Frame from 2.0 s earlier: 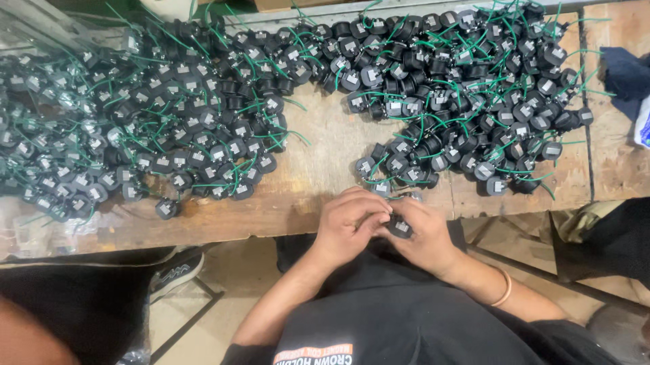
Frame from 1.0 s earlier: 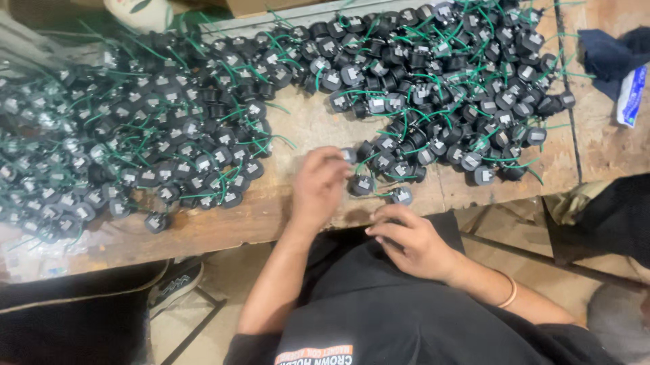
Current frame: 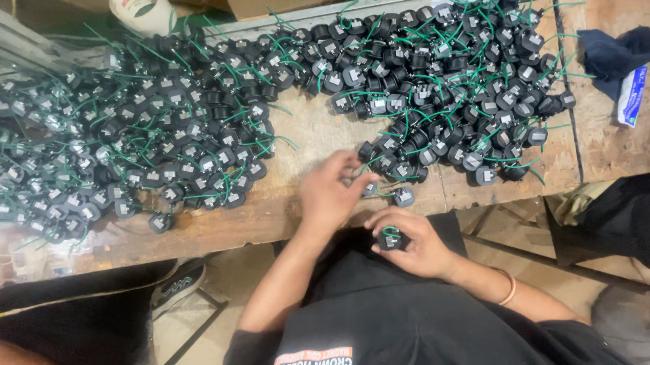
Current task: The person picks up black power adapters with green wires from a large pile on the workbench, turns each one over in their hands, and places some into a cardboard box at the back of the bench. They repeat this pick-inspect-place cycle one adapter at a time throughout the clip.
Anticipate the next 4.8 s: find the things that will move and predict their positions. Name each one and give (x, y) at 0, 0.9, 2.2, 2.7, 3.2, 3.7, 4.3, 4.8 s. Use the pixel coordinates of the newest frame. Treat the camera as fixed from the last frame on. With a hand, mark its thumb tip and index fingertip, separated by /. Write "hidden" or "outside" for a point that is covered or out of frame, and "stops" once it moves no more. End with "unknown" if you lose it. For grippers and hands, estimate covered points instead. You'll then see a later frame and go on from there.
black adapter with green wire: (391, 238) (397, 226) (415, 237) (419, 239) (439, 218) (431, 243) (443, 222) (441, 220)
black adapter with green wire: (368, 188) (383, 239) (396, 226) (396, 228) (424, 207) (416, 230) (434, 212) (436, 208)
black adapter with green wire: (366, 152) (366, 152) (366, 152) (366, 152) (337, 190) (397, 227) (413, 217) (414, 202)
black adapter with green wire: (403, 197) (403, 197) (403, 197) (403, 197) (403, 197) (403, 197) (377, 189) (402, 224)
left hand: (373, 182)/(355, 169) (381, 244)/(369, 233) (379, 223)/(387, 210) (381, 213)/(376, 199) (338, 184)/(345, 179) (394, 235)/(385, 225) (373, 192)/(379, 181) (388, 224)/(387, 213)
right hand: (378, 248)/(378, 232) (377, 250)/(374, 228) (388, 243)/(388, 216) (390, 239)/(394, 213) (417, 226)/(410, 196) (397, 248)/(407, 218) (424, 233)/(427, 198) (415, 232)/(428, 196)

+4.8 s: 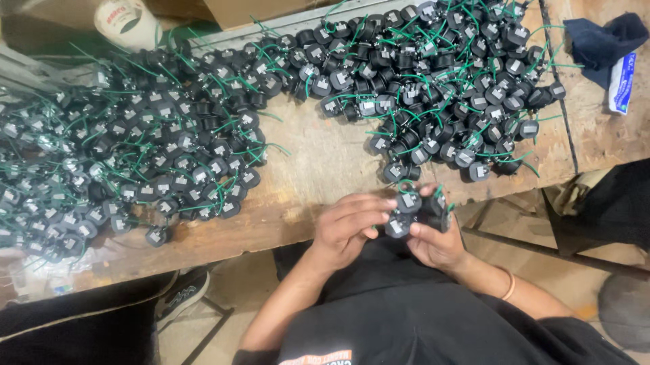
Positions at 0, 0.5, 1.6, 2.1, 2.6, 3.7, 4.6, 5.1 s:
black adapter with green wire: (408, 202) (411, 221) (415, 213) (426, 192) hidden hidden hidden hidden
black adapter with green wire: (397, 225) (410, 245) (400, 197) (408, 178) hidden hidden hidden hidden
black adapter with green wire: (394, 172) (395, 172) (383, 213) (386, 204) hidden hidden hidden hidden
black adapter with green wire: hidden hidden (383, 168) (383, 168) (389, 162) (389, 209) (371, 221) (336, 233)
bunch of black adapters: (211, 185) (211, 185) (211, 185) (211, 185) (211, 185) (211, 185) (208, 190) (299, 167)
left hand: (384, 226)/(382, 215) (383, 202)/(394, 187) (380, 227)/(367, 220) (371, 210)/(349, 206) (386, 204)/(394, 167) (380, 207)/(382, 196) (221, 163)/(188, 149) (314, 142)/(300, 128)
right hand: (411, 231)/(423, 195) (428, 242)/(424, 207) (394, 221)/(389, 177) (413, 211)/(403, 162) outside (383, 216)/(373, 201) (354, 234)/(357, 217) (336, 238)/(324, 232)

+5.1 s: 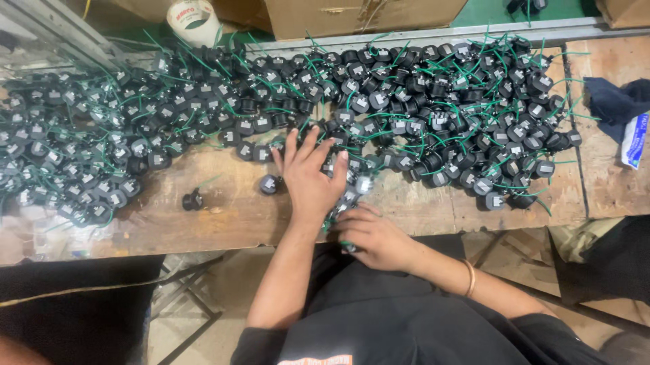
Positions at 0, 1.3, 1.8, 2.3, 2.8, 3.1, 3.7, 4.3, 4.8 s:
black adapter with green wire: (269, 185) (267, 185) (267, 185) (248, 203) (383, 251) (381, 266) (389, 264) (389, 266) (406, 255)
black adapter with green wire: hidden (383, 244) (373, 258) (386, 252) hidden hidden hidden hidden hidden
black adapter with green wire: hidden hidden hidden hidden hidden hidden (301, 201) (364, 265) (383, 255)
black adapter with green wire: hidden hidden hidden (318, 223) (318, 223) (318, 223) (318, 223) (318, 223) (314, 236)
left hand: (344, 153)/(333, 139) (375, 230)/(383, 226) (368, 251)/(352, 248) (266, 197)/(265, 188) (380, 260)/(375, 248) (360, 270)/(347, 260) (293, 197)/(294, 193) (372, 261)/(351, 256) (331, 240)/(315, 241)
right hand: (348, 250)/(339, 242) (380, 257)/(379, 228) (377, 266)/(373, 245) (375, 258)/(362, 244) (371, 270)/(372, 250) (371, 284)/(371, 264) (369, 284)/(362, 260) (368, 276)/(362, 252) (381, 278)/(372, 255)

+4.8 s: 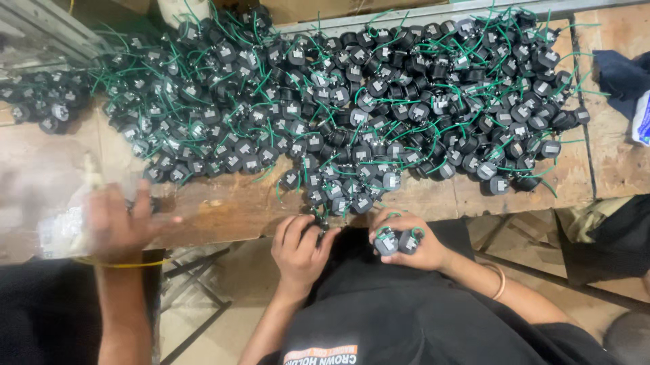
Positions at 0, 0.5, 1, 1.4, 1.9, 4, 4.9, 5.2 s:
black adapter with green wire: (409, 241) (422, 238) (403, 231) (405, 239) (430, 218) hidden hidden hidden
black adapter with green wire: (386, 241) (400, 238) (382, 227) (382, 239) (412, 209) hidden hidden hidden
black adapter with green wire: (317, 225) (274, 226) (367, 251) (365, 258) (395, 228) hidden hidden hidden
black adapter with green wire: hidden (294, 204) (294, 204) (294, 204) (291, 202) (296, 223) (374, 247) (386, 247)
left hand: (334, 229)/(318, 229) (285, 215)/(276, 209) (361, 240)/(357, 237) (356, 255)/(342, 242) (282, 216)/(292, 202) (289, 213)/(281, 209) (352, 236)/(340, 239) (290, 187)/(278, 181)
right hand: (385, 264)/(375, 242) (398, 258)/(384, 236) (379, 248)/(364, 225) (379, 258)/(369, 236) (419, 229)/(403, 198) (403, 5)/outside (371, 257)/(370, 235) (369, 251)/(370, 234)

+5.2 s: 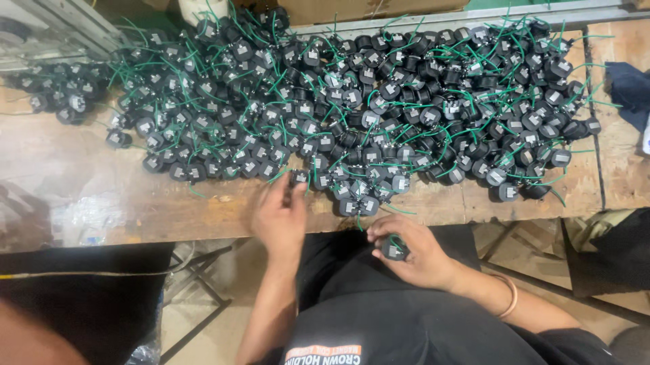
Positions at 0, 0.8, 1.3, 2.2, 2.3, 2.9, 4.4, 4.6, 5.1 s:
black adapter with green wire: (300, 178) (385, 241) (391, 240) (388, 231) (390, 231) (402, 224) hidden hidden hidden
black adapter with green wire: (267, 170) (267, 170) (267, 173) (373, 254) (373, 254) (416, 236) (409, 249) (414, 250) (422, 250)
black adapter with green wire: hidden hidden hidden hidden hidden (317, 205) (389, 242) (395, 241) (397, 245)
left hand: (299, 186)/(288, 180) (373, 239)/(374, 229) (289, 181)/(279, 171) (379, 246)/(357, 241) (369, 238)/(349, 235) (313, 202)/(319, 205) (385, 228)/(391, 220) (389, 245)/(380, 236) (296, 184)/(306, 172)
right hand: (376, 251)/(377, 234) (376, 256)/(373, 232) (373, 254)/(378, 232) (373, 270)/(369, 241) (372, 273)/(369, 244) (387, 247)/(387, 221) (382, 263)/(381, 240) (388, 260)/(386, 238) (392, 266)/(382, 247)

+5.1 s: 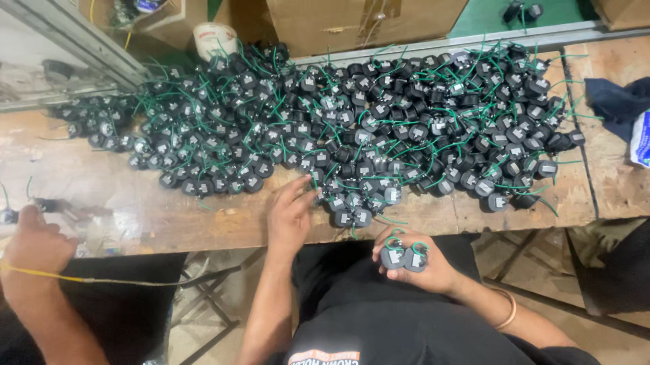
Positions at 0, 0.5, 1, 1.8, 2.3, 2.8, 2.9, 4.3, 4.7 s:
black adapter with green wire: (415, 260) (419, 237) (414, 245) (415, 241) outside hidden hidden hidden hidden
black adapter with green wire: (393, 257) (400, 229) (396, 240) (397, 234) hidden hidden hidden hidden hidden
black adapter with green wire: (316, 177) (342, 250) (377, 256) (378, 250) hidden hidden hidden hidden hidden
black adapter with green wire: hidden (319, 194) (319, 194) (319, 194) (309, 199) (299, 202) (308, 216) (394, 251) (398, 256)
black adapter with green wire: hidden hidden hidden hidden hidden hidden hidden (313, 206) (284, 208)
black adapter with green wire: hidden hidden hidden hidden hidden hidden hidden (322, 192) (311, 202)
left hand: (298, 200)/(307, 188) (327, 223)/(331, 223) (380, 249)/(367, 241) (383, 242)/(370, 231) (318, 192)/(310, 187) (304, 197)/(297, 191) (304, 207)/(303, 206) (305, 199)/(306, 187) (272, 207)/(268, 204)
right hand: (388, 277)/(378, 258) (401, 249)/(387, 224) (391, 257)/(386, 234) (386, 251)/(383, 229) outside outside (372, 121)/(371, 104) (389, 262)/(375, 242) (386, 269)/(376, 246)

